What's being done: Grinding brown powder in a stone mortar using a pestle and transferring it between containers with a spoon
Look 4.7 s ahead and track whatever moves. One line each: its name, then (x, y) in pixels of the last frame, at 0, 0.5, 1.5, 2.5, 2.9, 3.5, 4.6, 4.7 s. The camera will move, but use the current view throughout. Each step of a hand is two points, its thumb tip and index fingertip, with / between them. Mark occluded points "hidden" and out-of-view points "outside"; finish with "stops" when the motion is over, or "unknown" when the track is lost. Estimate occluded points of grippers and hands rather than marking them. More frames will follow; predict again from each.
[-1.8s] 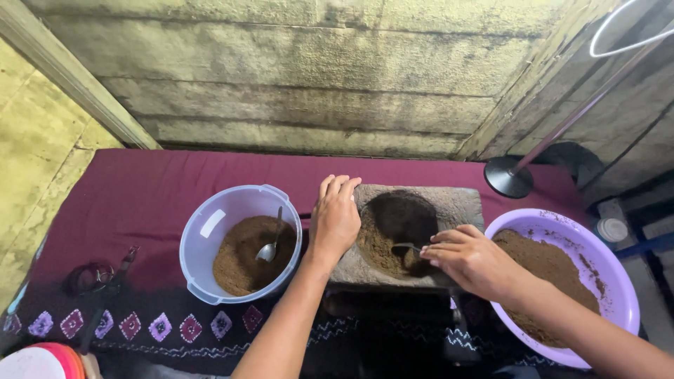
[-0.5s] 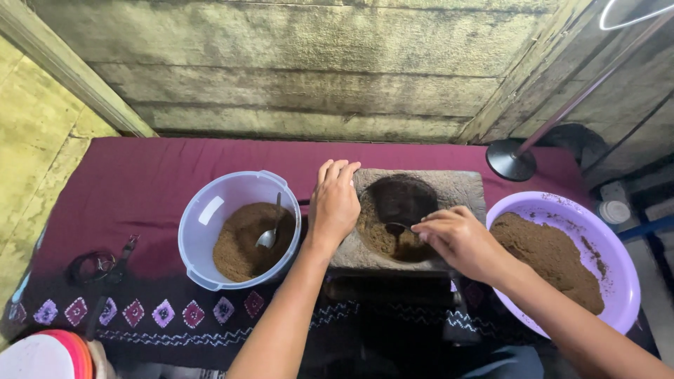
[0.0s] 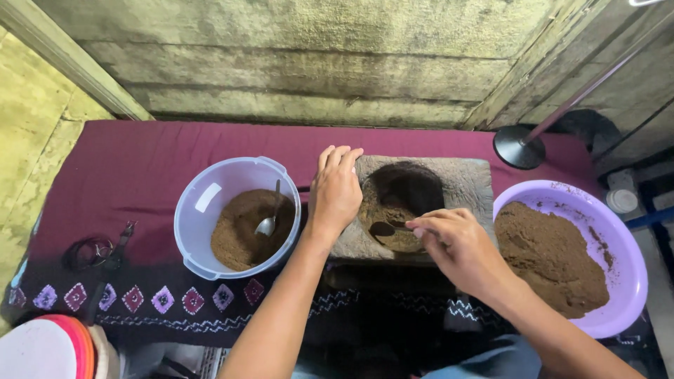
metal spoon: (400, 226) (400, 209) (412, 230) (394, 228) (399, 225) (418, 219) (406, 220) (399, 229)
right hand: (419, 235)/(412, 232) (417, 217)/(407, 208) (430, 238)/(422, 235) (405, 237)/(402, 234) (412, 227)/(407, 224) (431, 222)/(425, 218) (419, 226)/(413, 222) (411, 236)/(408, 233)

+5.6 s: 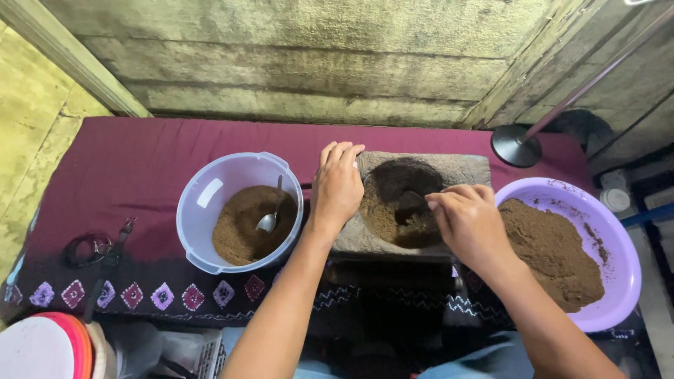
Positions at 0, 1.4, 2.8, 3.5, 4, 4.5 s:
metal spoon: (420, 198) (407, 205) (421, 201) (403, 221) (401, 228) (424, 209)
right hand: (435, 207)/(428, 204) (428, 217)/(423, 215) (438, 210)/(435, 207) (415, 229)/(412, 226) (416, 234)/(410, 234) (440, 218)/(436, 216)

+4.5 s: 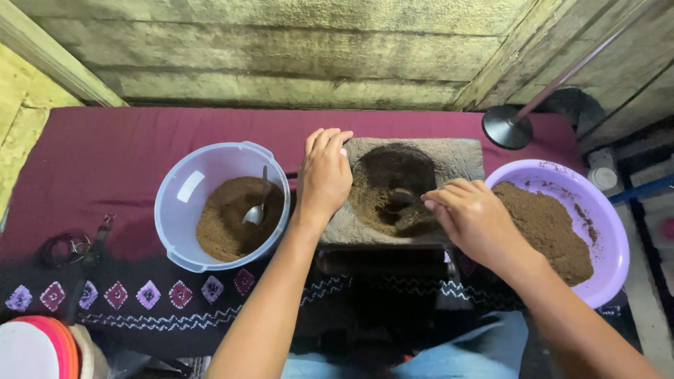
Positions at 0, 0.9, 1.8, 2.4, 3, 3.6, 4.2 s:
metal spoon: (415, 197) (401, 222) (399, 212) (391, 205) (451, 189) (601, 252) (669, 300)
left hand: (338, 155)/(349, 136) (338, 155)/(349, 135) (338, 154)/(349, 135) (338, 154)/(349, 135) (405, 162)/(415, 148) (548, 235)/(549, 223) outside
right hand: (432, 205)/(428, 203) (418, 231)/(414, 233) (417, 220)/(412, 218) (407, 210)/(404, 212) (469, 190)/(455, 181) (607, 252)/(610, 242) (625, 222)/(597, 202)

